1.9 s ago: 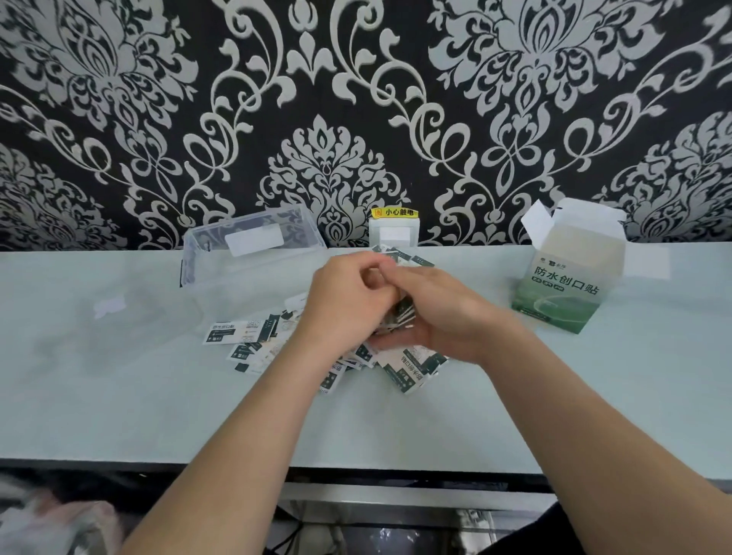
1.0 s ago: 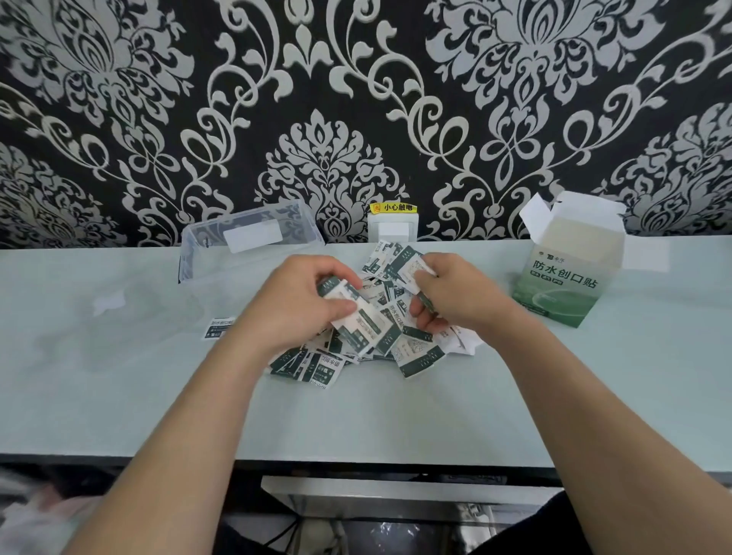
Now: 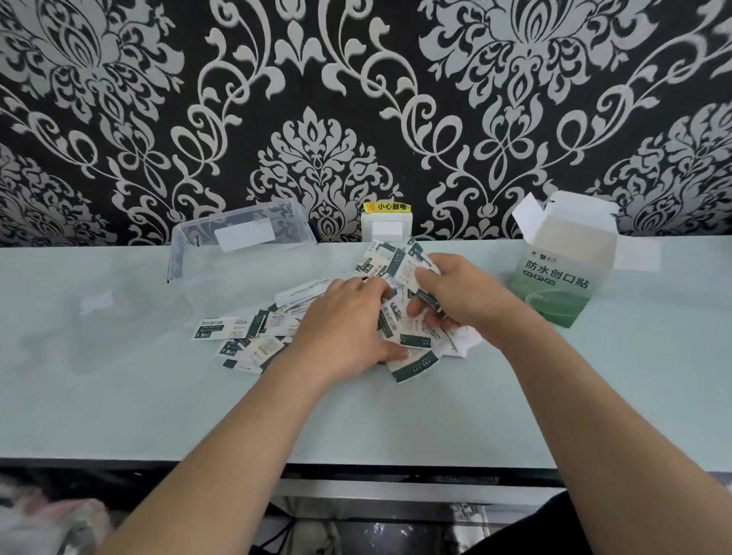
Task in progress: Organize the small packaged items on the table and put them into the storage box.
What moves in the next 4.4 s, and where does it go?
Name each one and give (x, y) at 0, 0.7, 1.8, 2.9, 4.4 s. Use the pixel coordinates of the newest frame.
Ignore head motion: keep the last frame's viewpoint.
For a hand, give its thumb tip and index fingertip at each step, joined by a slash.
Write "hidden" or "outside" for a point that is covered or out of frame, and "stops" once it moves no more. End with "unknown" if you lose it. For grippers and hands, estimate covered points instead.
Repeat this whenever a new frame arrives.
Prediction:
stack of wrapped bandages: (416, 272) (377, 269) (328, 267) (333, 261) (325, 256)
left hand: (412, 350)/(390, 288) (315, 281)/(319, 271) (330, 262)/(328, 241) (306, 232)/(317, 250) (378, 300)/(345, 176)
right hand: (417, 268)/(405, 283) (376, 262)/(361, 271) (340, 234)/(327, 255) (350, 230)/(355, 255) (313, 245)/(326, 258)

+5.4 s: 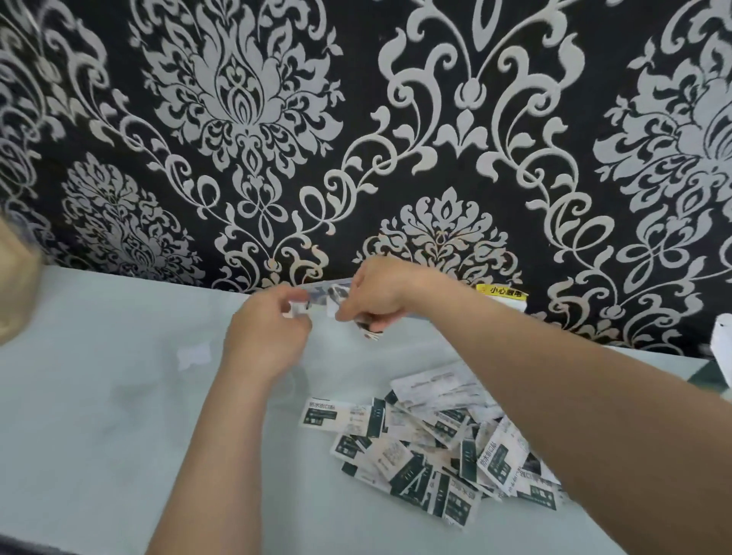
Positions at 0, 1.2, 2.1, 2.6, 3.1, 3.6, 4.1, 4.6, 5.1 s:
stack of wrapped bandages: (352, 309) (328, 347) stops
stack of wrapped bandages: hidden hidden (457, 383) (527, 339) (510, 357) (514, 362) (513, 368) (488, 381) (473, 361)
left hand: (304, 309)/(314, 287) (324, 303)/(340, 293) (427, 379)/(423, 392) (458, 380)/(455, 378) (448, 372)/(438, 382) (452, 382)/(455, 367) (496, 361)/(474, 348) (465, 360)/(473, 364) (456, 328)/(445, 301)
right hand: (342, 314)/(355, 315) (355, 290)/(352, 305) (472, 397)/(457, 353) (528, 329)/(507, 337) (515, 361)/(503, 367) (495, 339)/(476, 346) (487, 345)/(489, 347) (476, 363)/(479, 360) (494, 325)/(460, 344)

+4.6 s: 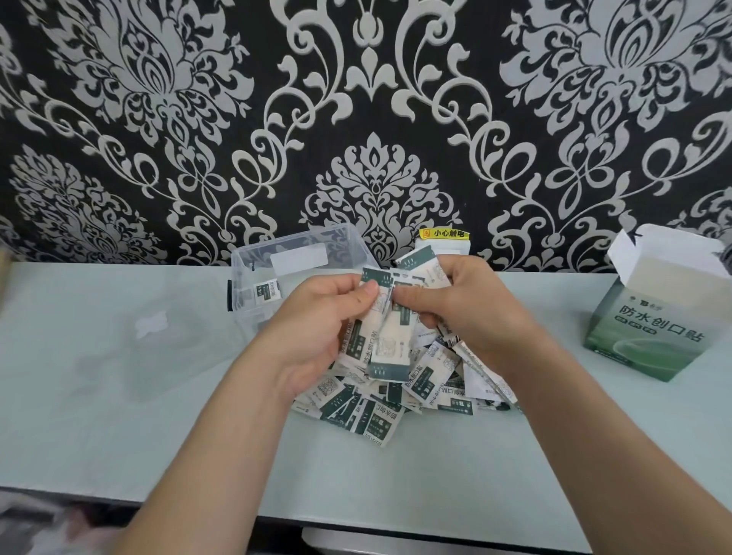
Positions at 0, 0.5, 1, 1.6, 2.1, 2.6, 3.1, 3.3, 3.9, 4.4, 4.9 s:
stack of wrapped bandages: (403, 309) (389, 292) (406, 300) (397, 312) (401, 290) (382, 340) (397, 284) (413, 314) (416, 299) (412, 294) (294, 241)
left hand: (377, 291)/(390, 295) (369, 264)/(362, 241) (445, 320)/(435, 221) (437, 347)/(394, 259) (380, 239)/(388, 275) (366, 277)/(356, 314) (452, 309)/(424, 224) (454, 359)/(443, 249) (447, 342)/(441, 269) (441, 333)/(436, 270) (303, 247)/(298, 218)
right hand: (390, 293)/(396, 292) (404, 256)/(375, 279) (383, 280)/(374, 297) (385, 311)/(362, 304) (408, 294)/(385, 275) (363, 323)/(372, 332) (388, 294)/(374, 288) (404, 289)/(391, 298) (408, 298)/(385, 298) (401, 277)/(378, 291) (294, 283)/(316, 270)

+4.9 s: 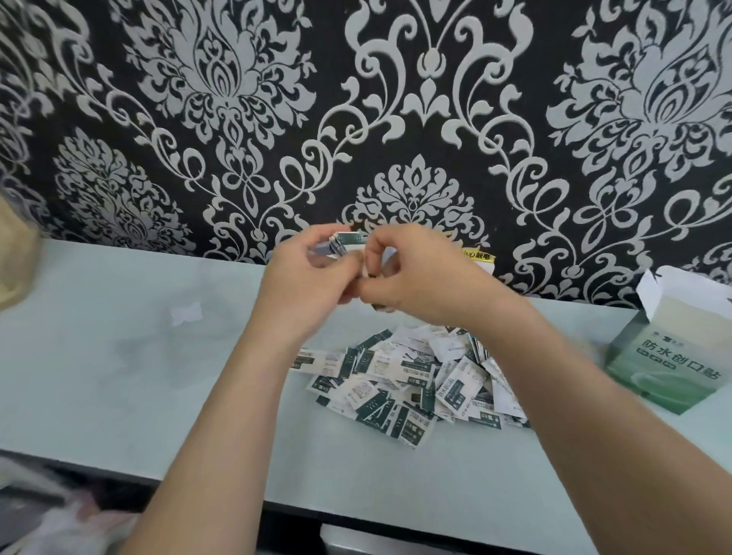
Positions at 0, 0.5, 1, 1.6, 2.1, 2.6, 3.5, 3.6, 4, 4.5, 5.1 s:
stack of wrapped bandages: (352, 249) (336, 269) (325, 294) stops
stack of wrapped bandages: hidden hidden hidden hidden hidden (466, 304) (489, 306) (490, 291) (478, 261) (499, 265) (477, 291)
left hand: (360, 256)/(356, 229) (287, 237)/(302, 231) (297, 268)/(299, 291) (302, 237)/(323, 239) (403, 381)/(407, 349) (475, 331)/(470, 316) (483, 320)/(487, 322) (492, 301)/(496, 301) (484, 261)/(489, 239) (480, 263)/(476, 252) (459, 254)/(455, 248)
right hand: (352, 288)/(373, 279) (338, 283)/(353, 273) (319, 301)/(336, 286) (366, 237)/(353, 248) (458, 349)/(449, 325) (460, 312)/(468, 290) (500, 340)/(502, 307) (502, 333)/(502, 301) (500, 294)/(501, 278) (532, 259)/(506, 262) (475, 306)/(455, 298)

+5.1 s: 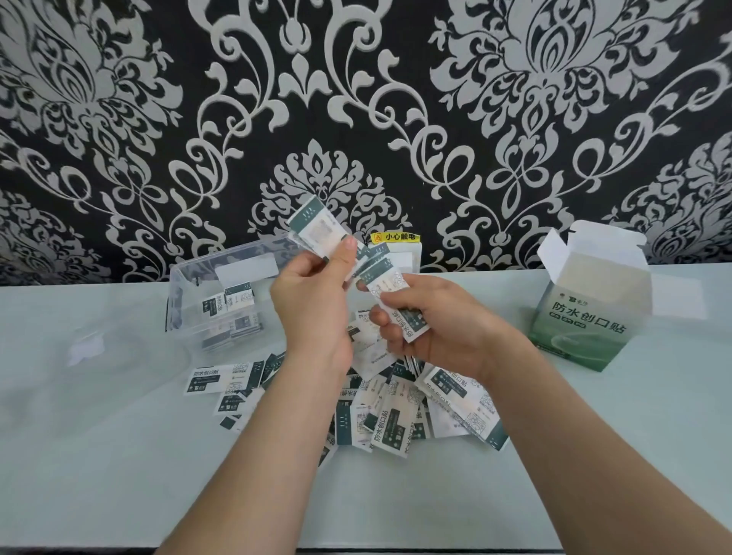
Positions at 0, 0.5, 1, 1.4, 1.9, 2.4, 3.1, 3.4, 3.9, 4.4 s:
stack of wrapped bandages: (377, 278) (428, 268) (432, 276) (379, 267) (380, 271) (388, 321) (416, 301) (426, 330) (421, 293) (427, 285)
left hand: (350, 243)/(346, 236) (411, 305)/(388, 274) (375, 321)/(376, 309) (355, 268)/(345, 244) (365, 288)/(366, 283) (422, 372)/(422, 249) (423, 391)/(389, 308) (414, 405)/(383, 364) (372, 336)/(366, 328) (405, 416)/(383, 371)
right hand: (379, 295)/(357, 289) (425, 253)/(402, 274) (425, 272)/(406, 289) (357, 288)/(358, 291) (346, 255)/(339, 293) (363, 313)/(347, 324) (402, 309)/(427, 333) (414, 356)/(432, 360) (406, 282)/(398, 322) (402, 286)/(391, 300)

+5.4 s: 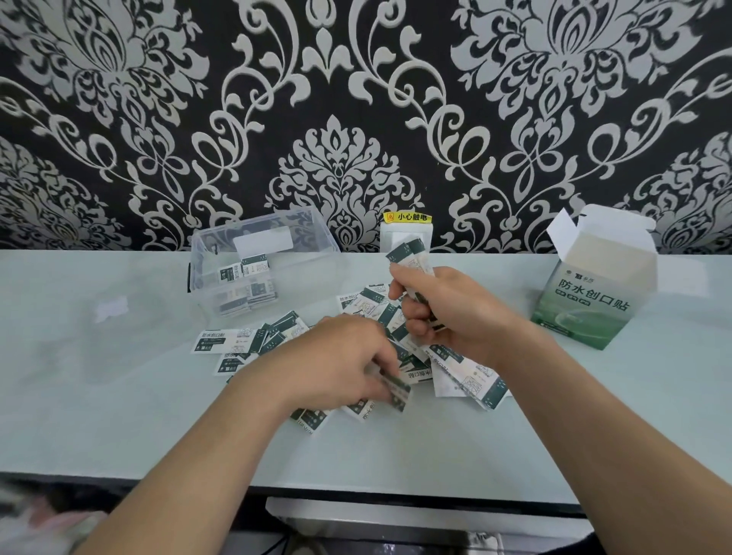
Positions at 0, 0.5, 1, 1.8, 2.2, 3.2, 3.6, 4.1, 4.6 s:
stack of wrapped bandages: (413, 269) (384, 281) (397, 284) (370, 272) (352, 297) (369, 292) (329, 254) (270, 252) (277, 264)
left hand: (403, 399)/(402, 383) (382, 269)/(368, 248) (425, 335)/(401, 233) (347, 220)/(363, 234) (326, 210)/(336, 268) (409, 335)/(404, 245) (373, 283)/(352, 197) (245, 257)/(268, 267) (250, 264)/(263, 280)
right hand: (388, 267)/(392, 297) (378, 234)/(348, 290) (372, 294)/(388, 298) (386, 287)/(363, 270) (337, 276)/(342, 292) (354, 282)/(351, 302) (319, 278)/(332, 263) (273, 265)/(284, 254) (274, 275)/(288, 260)

